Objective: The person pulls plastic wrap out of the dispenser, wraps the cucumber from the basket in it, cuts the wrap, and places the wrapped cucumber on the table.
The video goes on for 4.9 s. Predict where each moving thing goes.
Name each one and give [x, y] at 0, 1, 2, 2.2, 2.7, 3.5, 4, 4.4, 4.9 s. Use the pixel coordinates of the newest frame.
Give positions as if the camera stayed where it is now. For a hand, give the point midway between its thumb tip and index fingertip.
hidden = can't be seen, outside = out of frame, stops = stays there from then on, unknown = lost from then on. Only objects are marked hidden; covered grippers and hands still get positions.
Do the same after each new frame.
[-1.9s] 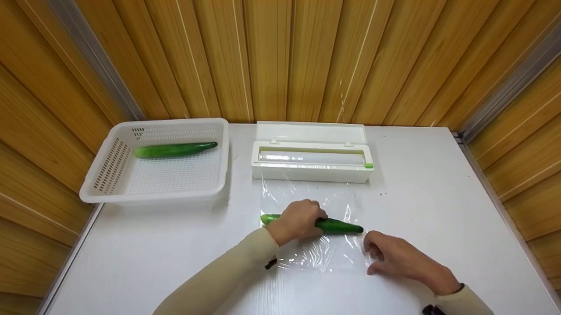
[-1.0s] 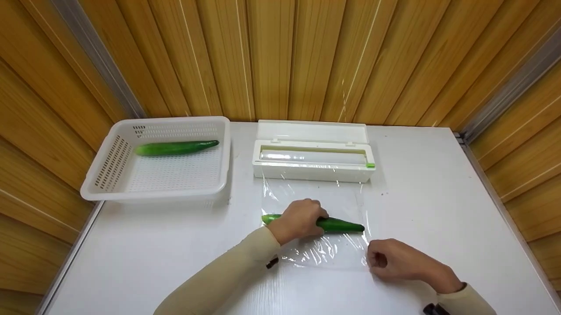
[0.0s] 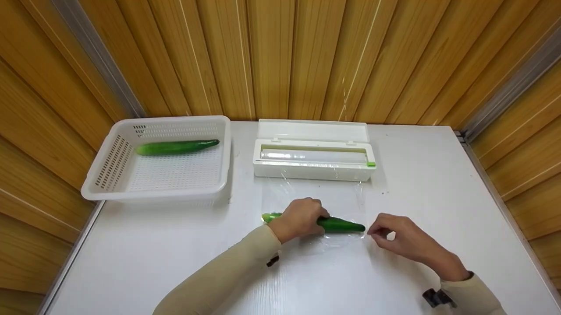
right hand: [377, 240] [371, 211] [370, 233] [370, 234] [368, 233] [371, 234] [370, 235] [371, 238] [367, 240]

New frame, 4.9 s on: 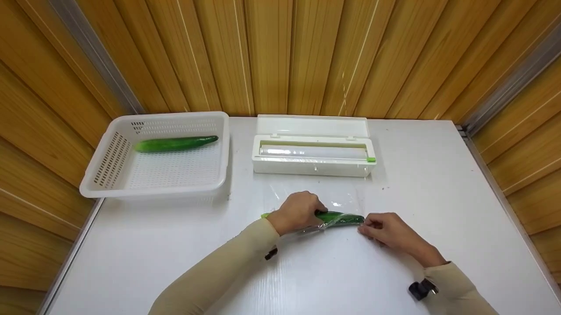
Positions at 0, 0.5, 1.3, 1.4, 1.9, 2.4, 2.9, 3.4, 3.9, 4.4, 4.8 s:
left hand: [330, 221] [330, 222] [331, 222] [331, 222] [330, 221] [327, 221] [295, 223] [290, 248] [283, 239] [280, 224] [280, 216]
right hand: [367, 236] [376, 238] [359, 222] [360, 224] stops

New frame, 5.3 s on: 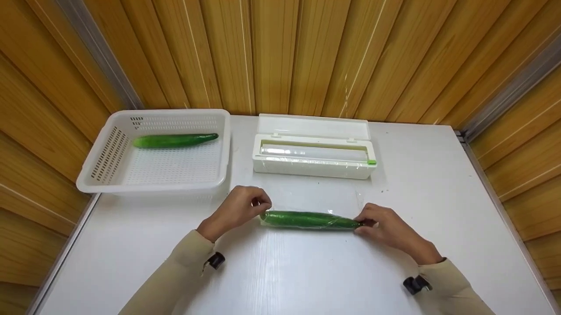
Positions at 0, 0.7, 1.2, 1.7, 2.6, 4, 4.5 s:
right hand: [359, 231] [357, 232] [357, 231] [357, 229] [358, 228] [359, 226] [360, 217]

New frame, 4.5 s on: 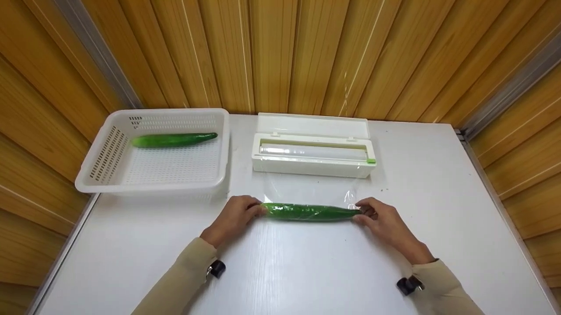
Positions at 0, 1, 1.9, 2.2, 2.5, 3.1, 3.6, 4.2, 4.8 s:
green cucumber: [310, 213] [310, 200] [310, 199] stops
clear plastic wrap sheet: [311, 199] [311, 191] [311, 191] stops
left hand: [270, 213] [273, 198] [273, 199] [273, 197] [272, 194] stops
right hand: [359, 216] [356, 204] [359, 199] [358, 201] [358, 199] stops

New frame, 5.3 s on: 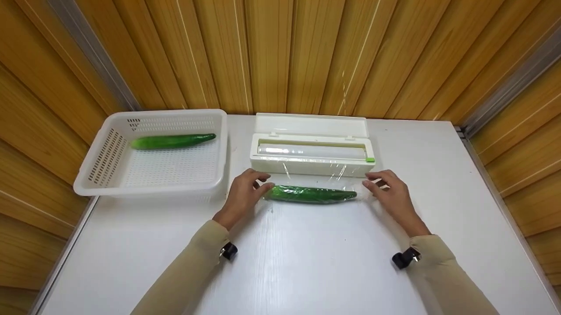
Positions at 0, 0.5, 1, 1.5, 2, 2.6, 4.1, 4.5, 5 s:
left hand: [276, 184] [280, 176] [286, 175] [289, 173] [297, 166] [333, 160] [364, 161] [370, 162] [372, 162]
right hand: [370, 182] [376, 166] stops

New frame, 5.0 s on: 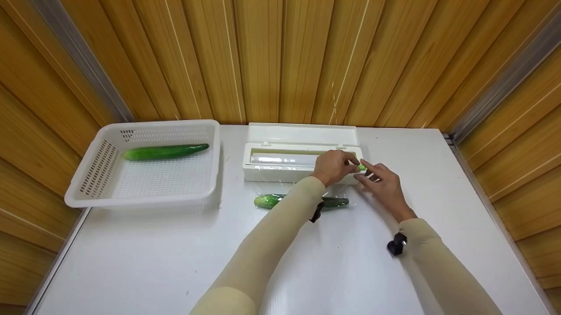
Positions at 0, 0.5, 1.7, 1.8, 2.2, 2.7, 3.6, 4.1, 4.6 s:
small green cutter slider: [361, 167] [360, 168] [355, 168] [355, 168] [353, 167] [340, 167] stops
left hand: [363, 170] [362, 170] [356, 170] [356, 169] [354, 170] [342, 169] stops

